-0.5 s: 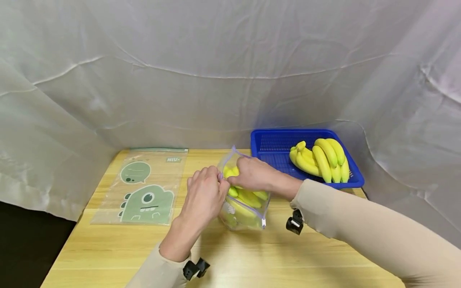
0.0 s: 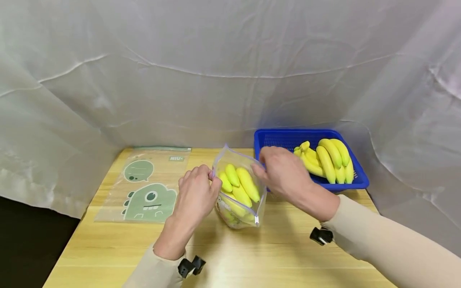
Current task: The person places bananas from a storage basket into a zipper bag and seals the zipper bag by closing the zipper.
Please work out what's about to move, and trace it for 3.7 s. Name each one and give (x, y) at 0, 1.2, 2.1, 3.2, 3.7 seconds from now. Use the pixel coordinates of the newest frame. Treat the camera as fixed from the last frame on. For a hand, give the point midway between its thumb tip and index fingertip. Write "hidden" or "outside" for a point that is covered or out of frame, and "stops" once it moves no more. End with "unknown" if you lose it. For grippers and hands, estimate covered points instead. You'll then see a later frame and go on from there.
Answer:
yellow banana bunch: (240, 184) (243, 186) (247, 189) (234, 192) (236, 191)
yellow banana bunch: (237, 213) (250, 217) (250, 215) (237, 216) (238, 215)
left hand: (214, 182) (222, 169) (206, 174) (190, 184) (189, 181)
right hand: (259, 168) (267, 195) (289, 178) (282, 180) (288, 177)

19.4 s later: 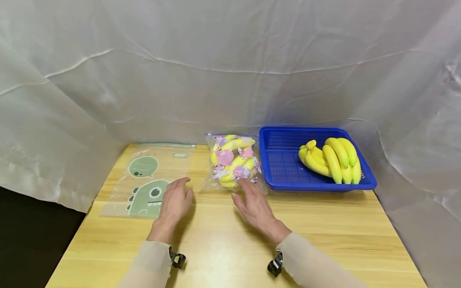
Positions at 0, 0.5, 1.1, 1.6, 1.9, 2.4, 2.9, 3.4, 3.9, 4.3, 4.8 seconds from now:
clear zipper bag with green dinosaur print: (150, 181) (150, 181) (153, 189) (144, 195) (144, 196) (147, 207) (170, 224) (171, 233) (192, 231) stops
left hand: (192, 183) (184, 192) (166, 212) (178, 186) (188, 184) (185, 203) (200, 236) (207, 221) (233, 232) (238, 229) (246, 230)
right hand: (237, 187) (234, 190) (233, 187) (232, 184) (233, 184) (233, 183) (235, 188) (226, 209) (243, 210) (253, 216) (262, 220)

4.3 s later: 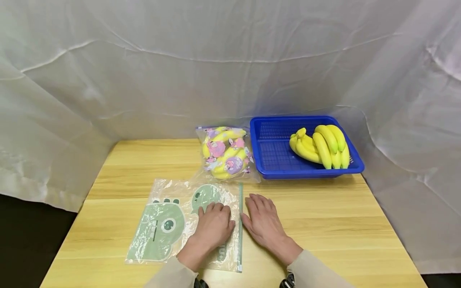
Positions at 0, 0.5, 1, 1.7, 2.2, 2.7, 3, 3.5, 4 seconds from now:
clear zipper bag with green dinosaur print: (186, 224) (186, 224) (193, 225) (229, 205) (232, 207) (223, 214) (215, 215) (239, 198) (237, 197)
left hand: (232, 220) (240, 221) (243, 221) (191, 186) (205, 190) (200, 179) (207, 174) (211, 180) (217, 176)
right hand: (246, 207) (255, 210) (251, 211) (278, 164) (259, 171) (261, 178) (243, 186) (254, 137) (263, 161)

